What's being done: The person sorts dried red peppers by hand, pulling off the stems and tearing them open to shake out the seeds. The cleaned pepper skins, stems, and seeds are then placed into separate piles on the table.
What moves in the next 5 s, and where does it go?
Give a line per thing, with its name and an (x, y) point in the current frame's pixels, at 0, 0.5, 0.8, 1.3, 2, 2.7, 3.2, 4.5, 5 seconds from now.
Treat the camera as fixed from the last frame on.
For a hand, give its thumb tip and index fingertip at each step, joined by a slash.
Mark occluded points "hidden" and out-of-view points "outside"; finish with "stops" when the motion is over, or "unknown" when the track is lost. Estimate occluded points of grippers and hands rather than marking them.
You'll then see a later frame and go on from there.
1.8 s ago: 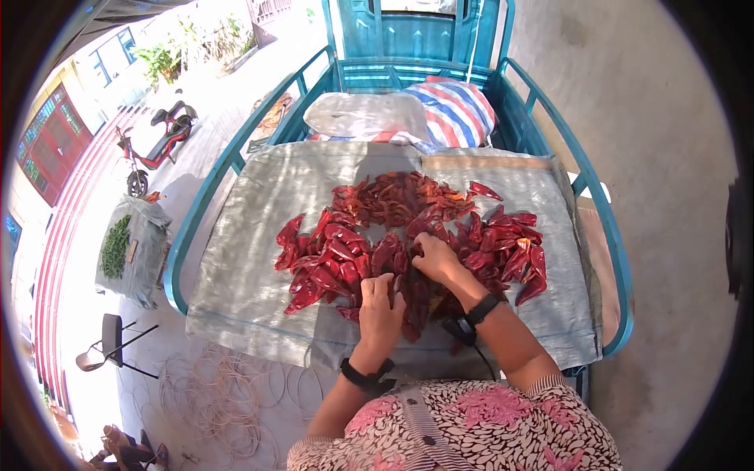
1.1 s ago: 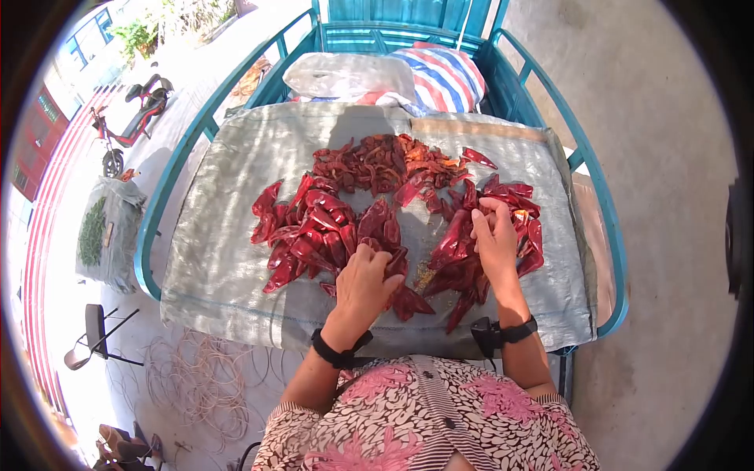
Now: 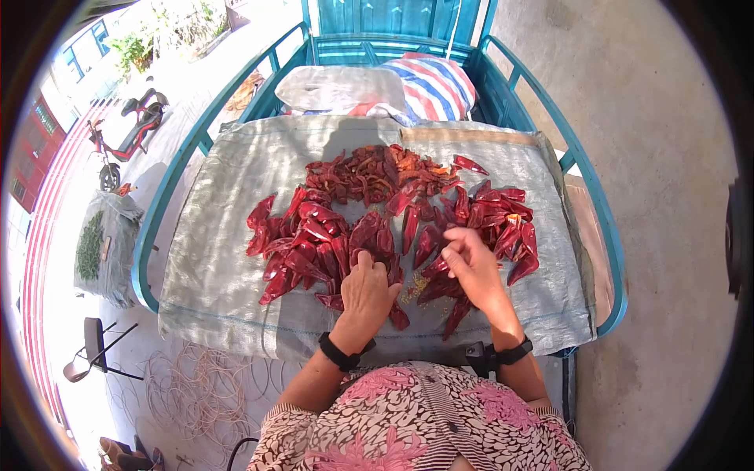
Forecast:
slender dried red pepper: (392, 271) (413, 268) (429, 243) hidden hidden hidden hidden hidden hidden
glossy dried red pepper: hidden hidden hidden hidden (353, 224) (426, 235) (419, 237) hidden hidden
dried red pepper pod: hidden hidden hidden hidden hidden hidden (337, 263) (403, 261) (406, 237)
long dried red pepper: hidden hidden hidden hidden (390, 288) (390, 288) (390, 288) hidden (411, 274)
left hand: (394, 286)/(382, 276) (404, 282)/(392, 267) (395, 255)/(388, 239) (413, 263)/(404, 251) (372, 239)/(363, 216) (363, 277)/(347, 245) (348, 273)/(345, 245) (399, 284)/(383, 269) (408, 288)/(397, 282)
right hand: (443, 255)/(444, 237) (420, 269)/(419, 264) (446, 242)/(455, 218) (418, 267)/(415, 239) (432, 258)/(432, 238) (451, 229)/(450, 216) (412, 271)/(410, 247) (416, 261)/(414, 242) (417, 269)/(416, 245)

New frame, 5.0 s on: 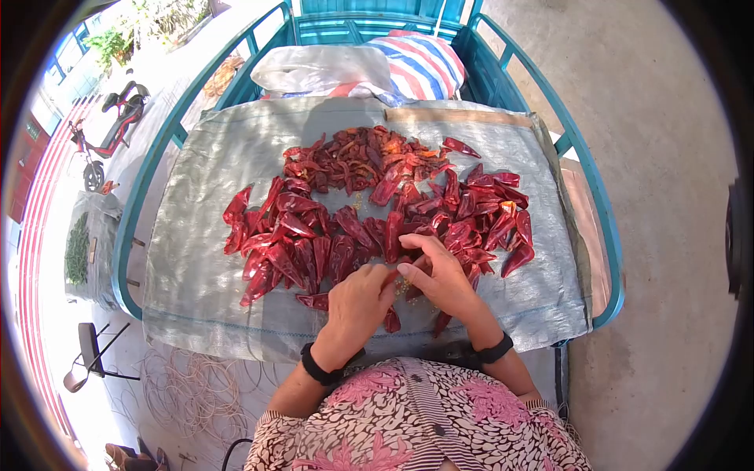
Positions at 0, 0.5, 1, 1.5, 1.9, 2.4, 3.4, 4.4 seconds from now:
long dried red pepper: (398, 271) (402, 252) hidden hidden hidden hidden hidden hidden
narrow dark red pepper: hidden (323, 245) (390, 271) (394, 260) (388, 269) hidden hidden hidden
short tapered red pepper: (391, 320) (391, 320) (391, 320) (391, 320) (391, 320) (387, 288) hidden hidden
small dark red pepper: (313, 301) (313, 301) (313, 301) (313, 301) (313, 301) (313, 301) (375, 280) hidden
left hand: (395, 286)/(384, 280) (353, 271)/(335, 255) (375, 286)/(372, 270) (345, 271)/(340, 260) (360, 296)/(358, 278) (383, 299)/(381, 282) (370, 293)/(368, 273) (335, 272)/(319, 258)
right hand: (404, 266)/(403, 239) (433, 239)/(437, 217) (397, 274)/(390, 243) (406, 267)/(405, 240) (402, 265)/(400, 239) (397, 282)/(393, 261) (387, 286)/(380, 263) (399, 273)/(398, 249)

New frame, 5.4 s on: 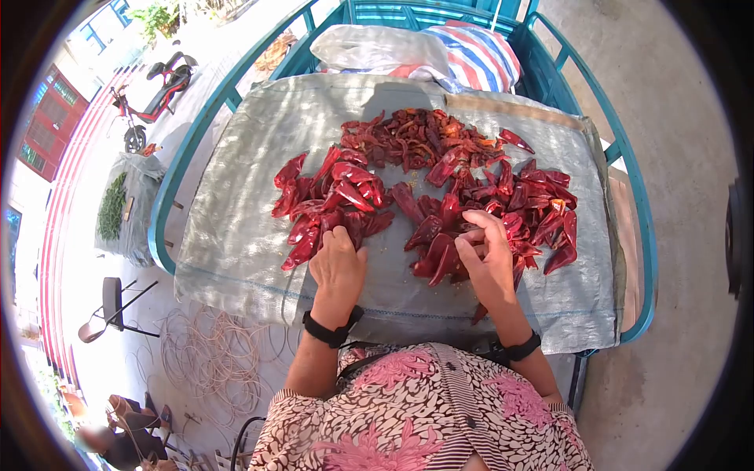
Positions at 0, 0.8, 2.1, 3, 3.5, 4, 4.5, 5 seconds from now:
left hand: (360, 247)/(344, 241) (347, 240)/(330, 227) (385, 259)/(375, 245) (368, 222)/(368, 214) (392, 261)/(397, 259) (389, 213)/(381, 197) (409, 265)/(422, 254) (356, 223)/(357, 210)
right hand: (456, 243)/(464, 215) (447, 250)/(447, 229) (432, 263)/(432, 238) (438, 258)/(436, 233) (435, 256)/(428, 238) (439, 262)/(433, 241) (433, 254)/(436, 229) (441, 254)/(439, 231)

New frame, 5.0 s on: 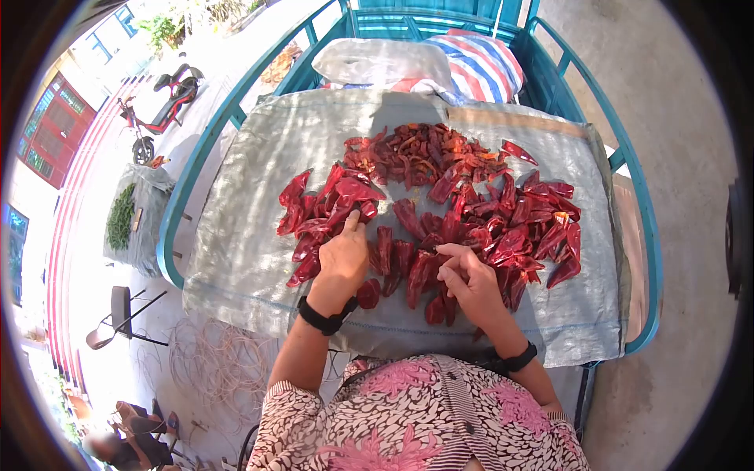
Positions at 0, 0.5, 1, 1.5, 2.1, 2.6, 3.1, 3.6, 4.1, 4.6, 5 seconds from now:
wrinkled dark red pepper: (364, 212) (428, 244) (418, 231) (418, 231) hidden hidden hidden hidden hidden hidden hidden
dried red pepper pod: hidden hidden hidden hidden hidden hidden (365, 207) (354, 197) (363, 210) (389, 209) hidden
pointed dried red pepper: hidden hidden hidden hidden hidden hidden hidden hidden hidden (349, 212) (376, 247)
left hand: (359, 241)/(360, 229) (399, 274)/(410, 256) (356, 205)/(364, 178) (402, 224)/(408, 211) (418, 239)/(415, 217) (366, 247)/(366, 229) (362, 227)/(377, 215) (353, 216)/(357, 204) (345, 210)/(360, 199) (353, 229)/(340, 227) (367, 271)/(356, 266)
right hand: (442, 272)/(440, 250) (443, 263)/(446, 236) (449, 266)/(446, 246) (440, 261)/(440, 238) (460, 258)/(454, 249) (500, 292)/(494, 265) (403, 342)/(383, 284) (276, 390)/(252, 325) (381, 214)/(367, 193) (418, 240)/(406, 212) (388, 236)/(389, 222)

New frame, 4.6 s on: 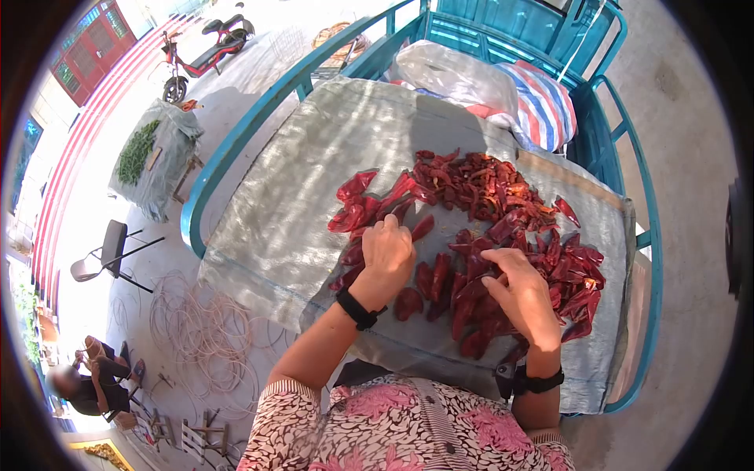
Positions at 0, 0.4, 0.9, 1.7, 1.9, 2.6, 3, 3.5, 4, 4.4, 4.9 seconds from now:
pointed dried red pepper: (415, 230) (446, 278) (447, 267) hidden hidden hidden hidden hidden hidden hidden hidden
plump glossy red pepper: hidden (400, 260) (402, 268) (439, 263) (439, 263) (439, 263) (439, 263) (439, 263) hidden hidden hidden
large tapered red pepper: (346, 278) (346, 278) (346, 278) (346, 278) (346, 278) (364, 268) (381, 277) hidden hidden hidden hidden
shiny curved red pepper: (373, 235) (373, 235) (373, 235) (373, 235) (373, 235) (373, 235) (373, 235) (386, 240) (392, 244) (413, 258) hidden
left hand: (414, 247)/(401, 241) (430, 299)/(420, 291) (393, 286)/(384, 277) (372, 288)/(362, 263) (314, 458)/(291, 427) outside (398, 459)/(389, 469) (383, 239)/(383, 221) (397, 250)/(392, 231) (415, 269)/(419, 231) (418, 249)/(426, 231)
right hand: (489, 283)/(488, 255) (462, 272)/(464, 257) (462, 272)/(466, 254) (474, 274)/(479, 250) (474, 274)/(478, 251) (382, 276)/(371, 258) (384, 276)/(381, 269) (458, 256)/(455, 246) (429, 261)/(436, 231) (424, 264)/(427, 244) (475, 251)/(477, 240)

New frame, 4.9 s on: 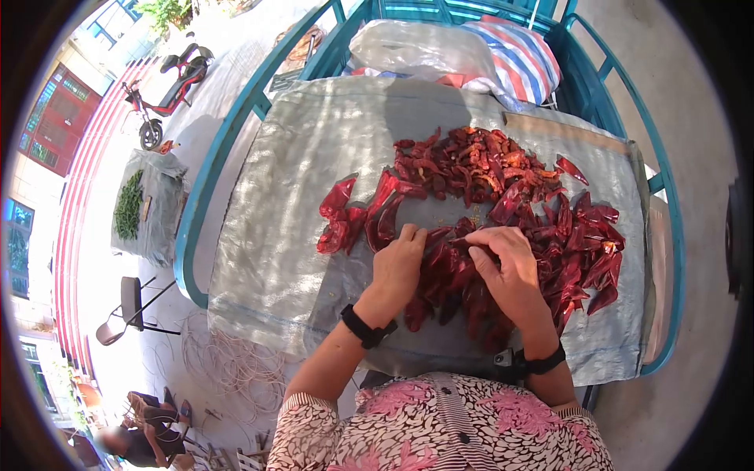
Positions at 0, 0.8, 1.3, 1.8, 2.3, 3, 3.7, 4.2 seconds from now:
long curved red pepper: (376, 212) (375, 211) (405, 232) hidden hidden hidden hidden hidden
slim maroon dried pepper: (388, 221) (388, 221) (388, 217) (428, 239) (433, 265) hidden hidden hidden
small maroon dried pepper: hidden hidden hidden hidden (369, 233) (434, 262) hidden hidden
bright red dried pepper: (332, 237) (332, 237) (332, 237) (332, 237) (332, 237) (332, 237) (437, 271) (443, 270)
left hand: (417, 252)/(421, 231) (389, 245)/(383, 225) (390, 231)/(400, 219) (410, 248)/(422, 228) (408, 268)/(404, 252) (417, 275)/(413, 260) (423, 287)/(426, 271) (363, 245)/(349, 227)
right hand: (475, 251)/(475, 238) (467, 253)/(468, 231) (454, 264)/(451, 242) (458, 258)/(457, 232) (449, 270)/(446, 250) (445, 275)/(441, 255) (442, 283)/(440, 260) (461, 263)/(460, 256)

